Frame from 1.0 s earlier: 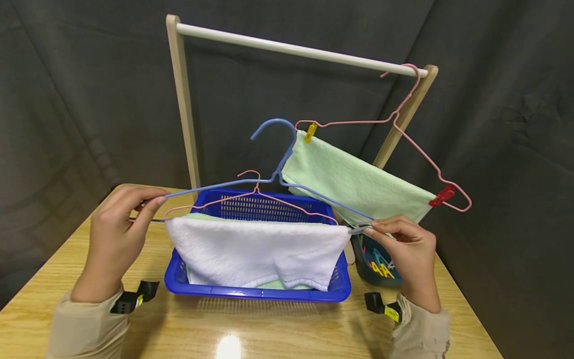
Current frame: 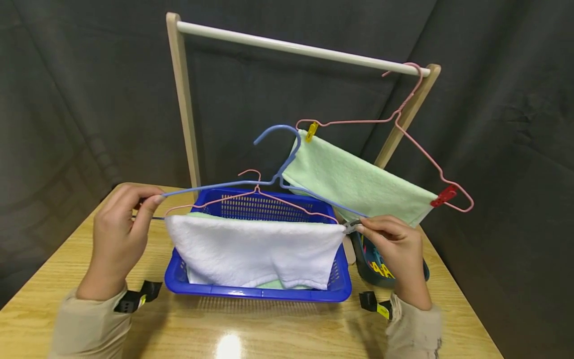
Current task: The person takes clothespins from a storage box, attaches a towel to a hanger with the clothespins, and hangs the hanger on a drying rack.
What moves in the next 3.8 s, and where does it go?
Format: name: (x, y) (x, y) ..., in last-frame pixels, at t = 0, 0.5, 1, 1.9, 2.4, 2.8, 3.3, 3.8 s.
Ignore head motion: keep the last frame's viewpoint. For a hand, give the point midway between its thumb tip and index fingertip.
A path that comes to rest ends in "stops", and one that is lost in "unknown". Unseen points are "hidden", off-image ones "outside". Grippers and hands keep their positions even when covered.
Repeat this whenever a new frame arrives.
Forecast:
blue hanger: (278, 181) (278, 179) (280, 182) (284, 182) (285, 183) (287, 185) (291, 188) (284, 178)
left hand: (159, 194) (158, 194) (161, 195) (164, 197) (171, 200) (173, 203) (175, 207) (172, 202)
right hand: (365, 228) (357, 225) (358, 226) (357, 217) (361, 218) (361, 218) (369, 217) (379, 218)

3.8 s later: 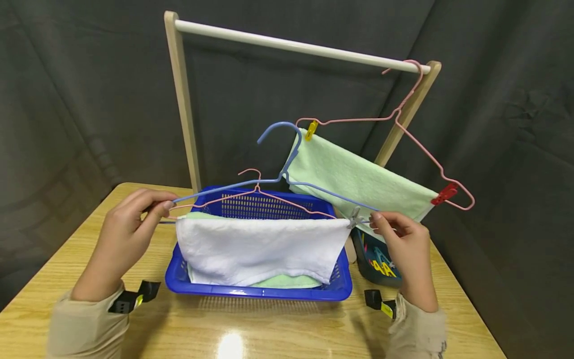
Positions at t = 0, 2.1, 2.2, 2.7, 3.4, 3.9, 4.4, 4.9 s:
gray clothespin: (355, 218) (361, 204) (361, 204) (354, 202) stops
right hand: (379, 217) (381, 257) (381, 258) (378, 263) (380, 257) (381, 253) (384, 250) (384, 256)

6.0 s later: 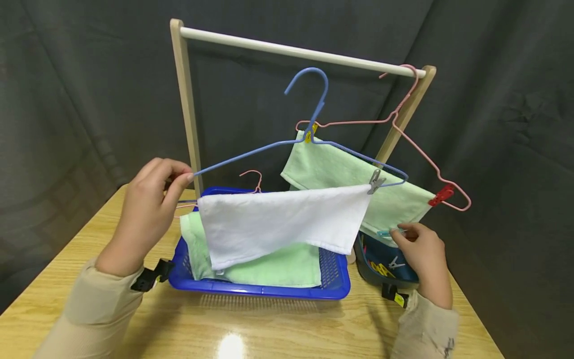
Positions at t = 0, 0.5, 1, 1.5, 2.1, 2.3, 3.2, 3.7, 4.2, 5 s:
blue hanger: (309, 139) (327, 132) (345, 139) (351, 147) stops
white towel: (283, 221) (295, 217) (307, 221) (307, 224) (305, 225) (305, 224) (303, 227) (303, 229) (302, 235) (316, 221)
gray clothespin: (376, 181) (391, 180) (402, 188) (404, 194) stops
turquoise clothespin: (388, 234) (398, 221) (384, 221) (350, 208) (317, 193) (304, 191) (265, 194) (253, 193) (242, 195) (238, 199)
left hand: (189, 176) (205, 169) (224, 171) (233, 176) stops
right hand: (402, 231) (414, 219) (402, 217) (366, 208) (330, 194) (316, 192) (278, 193) (264, 190) (250, 191) (243, 193)

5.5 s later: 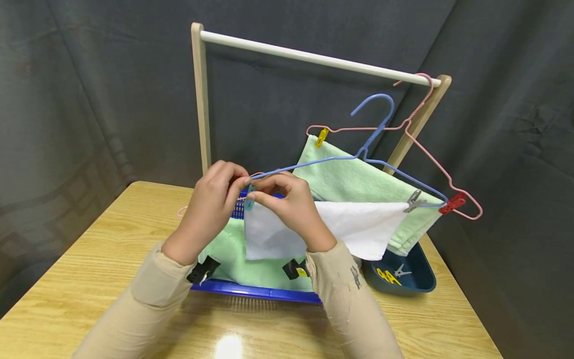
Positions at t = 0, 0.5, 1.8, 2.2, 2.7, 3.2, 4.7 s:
blue hanger: (362, 155) (363, 158) (364, 161) (361, 163) (358, 163) (352, 161) (338, 165)
white towel: (330, 225) (330, 227) (332, 230) (332, 231) (333, 231) (307, 237) (303, 238)
gray clothespin: (413, 200) (411, 204) (412, 209) (413, 212) (410, 212) (405, 210) hidden
turquoise clothespin: (250, 198) (251, 198) (250, 200) (249, 202) (245, 202) (239, 201) (228, 205)
left hand: (249, 181) (251, 181) (251, 184) (249, 185) (246, 186) (239, 185) (226, 188)
right hand: (254, 194) (255, 195) (253, 199) (253, 201) (261, 201) (282, 200) (358, 170)

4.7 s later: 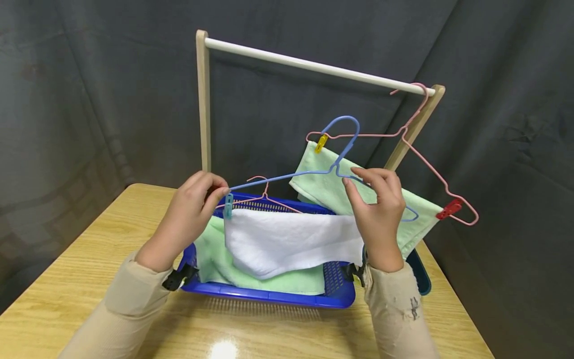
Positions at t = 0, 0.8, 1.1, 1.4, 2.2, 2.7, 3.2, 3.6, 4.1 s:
blue hanger: (335, 170) (331, 172) (331, 171) (337, 170) (352, 170) (356, 170) (356, 167) (359, 156) (374, 135)
white towel: (301, 239) (297, 244) (297, 246) (301, 245) (307, 242) (309, 240) (309, 238) (313, 233) (328, 218)
turquoise clothespin: (229, 206) (222, 209) (222, 210) (226, 207) (239, 196) (242, 194) (241, 190) (245, 182) (263, 158)
left hand: (227, 191) (220, 195) (215, 196) (203, 196) (183, 203) (187, 212) (205, 223) stops
right hand: (355, 174) (355, 184) (357, 183) (363, 183) (374, 186) (378, 185) (379, 182) (381, 173) (401, 151)

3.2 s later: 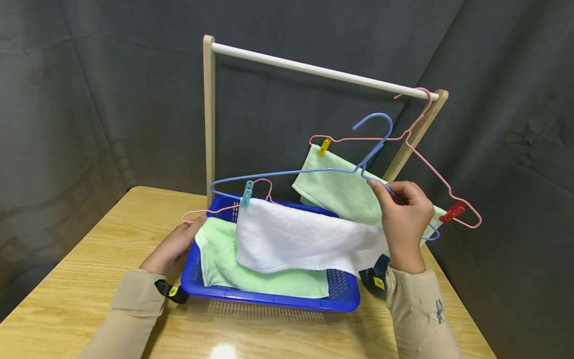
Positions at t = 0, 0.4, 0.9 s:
blue hanger: (361, 171) (364, 160) (379, 139)
white towel: (314, 241) (318, 236) (333, 221)
turquoise clothespin: (247, 193) (251, 185) (268, 162)
right hand: (384, 185) (386, 176) (406, 155)

